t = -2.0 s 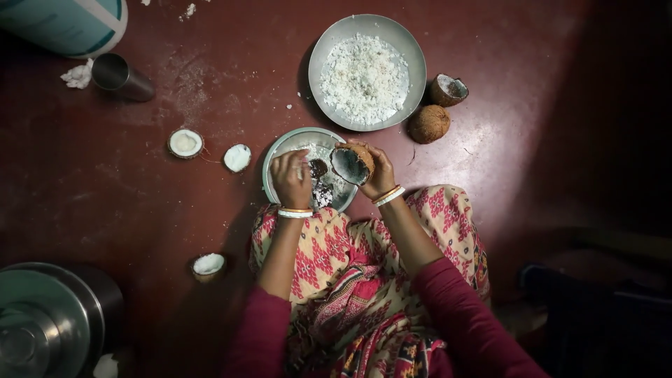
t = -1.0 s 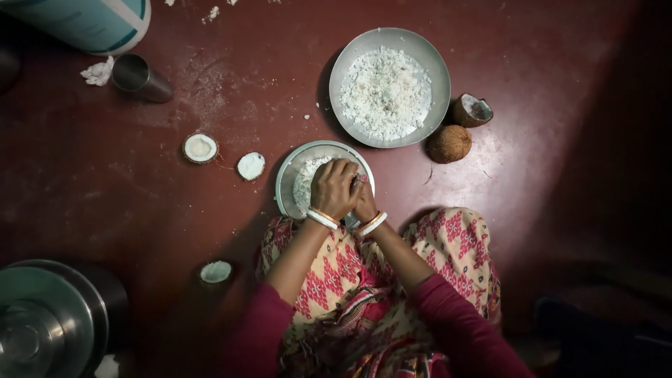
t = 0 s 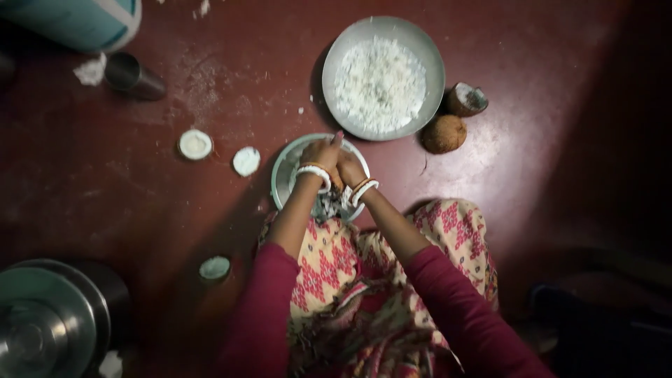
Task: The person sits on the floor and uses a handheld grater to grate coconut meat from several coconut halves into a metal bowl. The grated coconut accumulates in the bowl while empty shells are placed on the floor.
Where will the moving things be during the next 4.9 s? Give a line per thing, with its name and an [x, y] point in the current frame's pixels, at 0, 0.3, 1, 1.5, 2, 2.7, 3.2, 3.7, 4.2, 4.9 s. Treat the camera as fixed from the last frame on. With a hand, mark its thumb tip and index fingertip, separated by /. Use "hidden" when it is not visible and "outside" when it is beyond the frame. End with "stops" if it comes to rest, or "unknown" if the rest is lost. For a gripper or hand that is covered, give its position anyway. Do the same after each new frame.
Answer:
mostly scraped coconut half: [334, 174] [337, 183] [336, 179] [335, 175] [338, 171] [331, 178] [332, 183] [330, 166] [389, 186] [376, 186]
left hand: [340, 136]/[332, 150] [349, 163]/[344, 159] [345, 160]/[340, 159] [342, 179]/[335, 137] [350, 145]/[341, 151] [337, 149]/[335, 155] [333, 165]/[335, 158] [314, 127]/[325, 139] [338, 182]/[291, 145] [352, 187]/[344, 172]
right hand: [332, 152]/[325, 155] [343, 176]/[337, 171] [340, 172]/[337, 168] [331, 154]/[327, 154] [345, 159]/[341, 150] [335, 168]/[333, 163] [334, 183]/[332, 170] [328, 149]/[324, 150] [406, 171]/[378, 168] [398, 168]/[377, 154]

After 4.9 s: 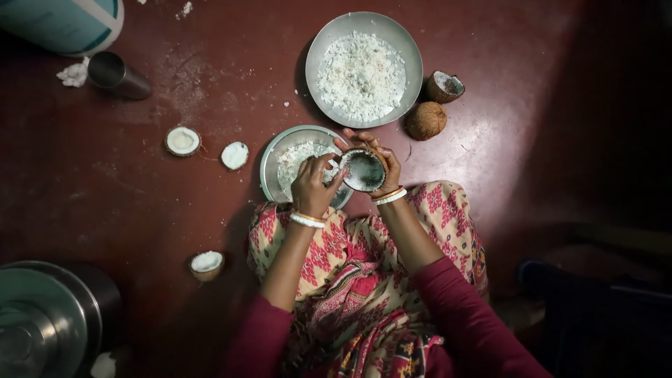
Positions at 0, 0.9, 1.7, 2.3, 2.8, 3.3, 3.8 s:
mostly scraped coconut half: [362, 169] [317, 165] [318, 170] [311, 169] [319, 156] [395, 160] [457, 141]
left hand: [340, 172]/[331, 158] [315, 166]/[317, 138] [329, 162]/[321, 144] [295, 156]/[304, 151] [297, 123]/[295, 121] [299, 152]/[271, 137] [283, 151]/[269, 144]
right hand: [381, 150]/[361, 137] [314, 165]/[316, 148] [322, 165]/[321, 155] [310, 173]/[309, 151] [321, 134]/[310, 140] [428, 150]/[394, 147] [482, 137]/[464, 124]

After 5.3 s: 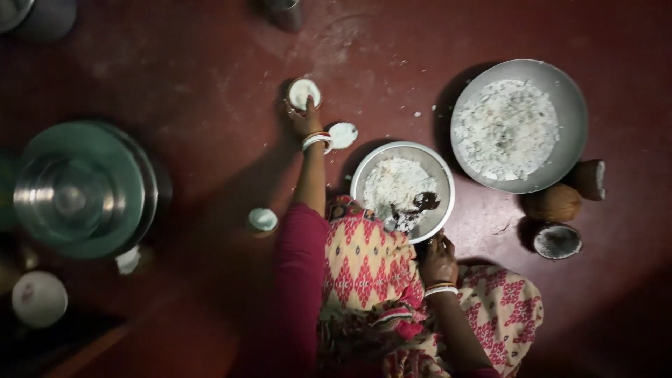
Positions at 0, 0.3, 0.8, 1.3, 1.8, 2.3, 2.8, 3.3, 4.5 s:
coconut half with thick white flesh: [303, 96] [308, 101] [372, 155] [380, 179] [411, 198] [446, 291] [454, 304] [448, 308] [441, 323]
left hand: [308, 99]/[284, 99] [309, 110]/[292, 98] [362, 150]/[351, 129] [367, 163]/[359, 137] [397, 177]/[398, 151] [418, 244]/[421, 227] [433, 264]/[442, 246] [427, 259]/[433, 251] [411, 256]/[419, 257]
right hand: [419, 261]/[442, 230] [421, 259]/[436, 234] [421, 244]/[427, 228] [395, 232]/[398, 212] [406, 256]/[399, 234] [447, 271]/[456, 247] [446, 271]/[448, 242] [447, 269]/[442, 247] [446, 284]/[439, 264]

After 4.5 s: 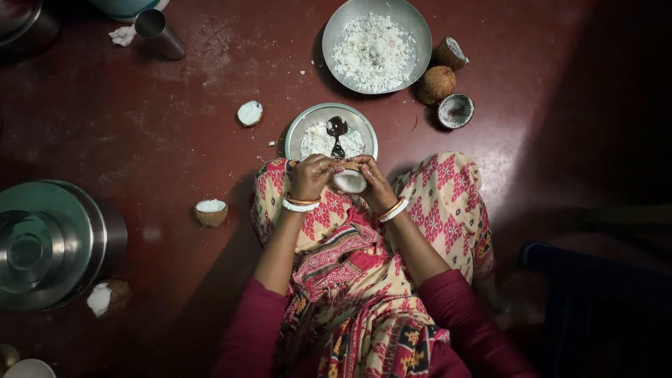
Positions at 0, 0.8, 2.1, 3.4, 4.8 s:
coconut half with thick white flesh: [350, 178] [378, 167] [377, 148] [353, 130] [348, 129]
left hand: [333, 167]/[337, 163] [239, 201]/[232, 191] [228, 244]/[225, 233] [372, 112]/[362, 112] [360, 110]/[356, 110]
right hand: [362, 166]/[355, 160] [399, 157]/[374, 145] [396, 136]/[378, 132] [348, 131]/[346, 125] [345, 126]/[346, 124]

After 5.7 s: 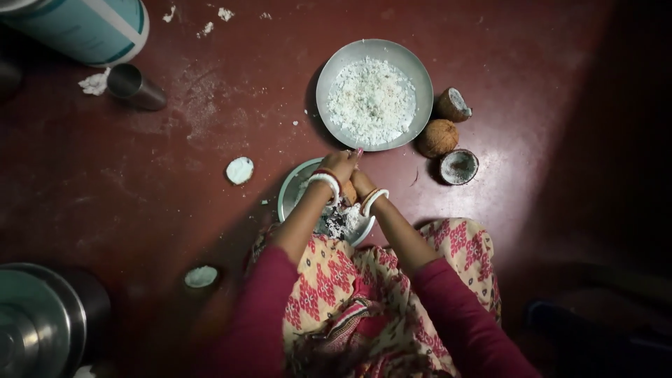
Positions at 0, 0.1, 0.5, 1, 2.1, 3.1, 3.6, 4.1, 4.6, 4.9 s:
coconut half with thick white flesh: [348, 188] [347, 201] [347, 192] [348, 198] [350, 199] [344, 204] [346, 194] [347, 186] [346, 192] [345, 196]
left hand: [361, 156]/[353, 170] [362, 158]/[356, 171] [361, 169]/[353, 172] [359, 189]/[355, 183] [364, 153]/[359, 168] [352, 184]/[351, 183] [351, 171]/[355, 168] [355, 145]/[348, 162] [358, 174]/[349, 176] [359, 164]/[352, 173]
right hand: [350, 168]/[338, 177] [351, 171]/[340, 173] [344, 178]/[342, 175] [343, 195]/[345, 188] [354, 171]/[347, 179] [340, 195]/[342, 190] [344, 187]/[346, 185] [347, 167]/[339, 174] [345, 181]/[343, 179] [345, 181]/[341, 181]

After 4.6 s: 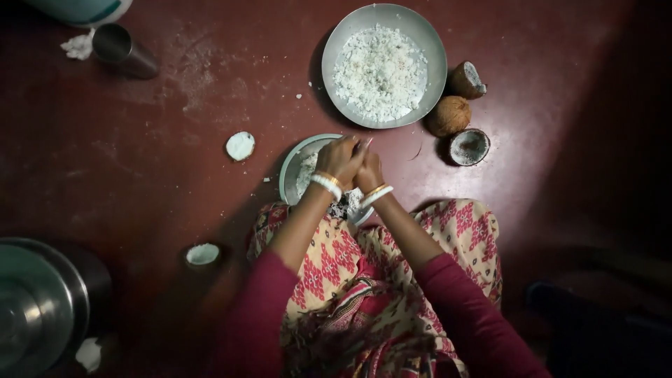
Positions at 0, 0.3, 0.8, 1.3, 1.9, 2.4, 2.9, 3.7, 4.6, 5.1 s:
coconut half with thick white flesh: [353, 168] [352, 172] [356, 164] [351, 174] [350, 182] [350, 169] [352, 164] [352, 166] [346, 175] [350, 168]
left hand: [368, 150]/[357, 152] [369, 139]/[361, 148] [378, 127]/[362, 143] [362, 157]/[359, 153] [356, 161]/[357, 159] [363, 133]/[358, 140] [371, 120]/[357, 143] [370, 122]/[360, 139] [357, 152]/[356, 151] [361, 118]/[357, 142]
right hand: [352, 157]/[350, 154] [352, 157]/[348, 157] [353, 146]/[346, 142] [348, 163]/[347, 155] [348, 174]/[349, 174] [351, 152]/[351, 151] [354, 144]/[345, 151] [352, 144]/[341, 143] [345, 170]/[345, 167] [350, 142]/[340, 144]

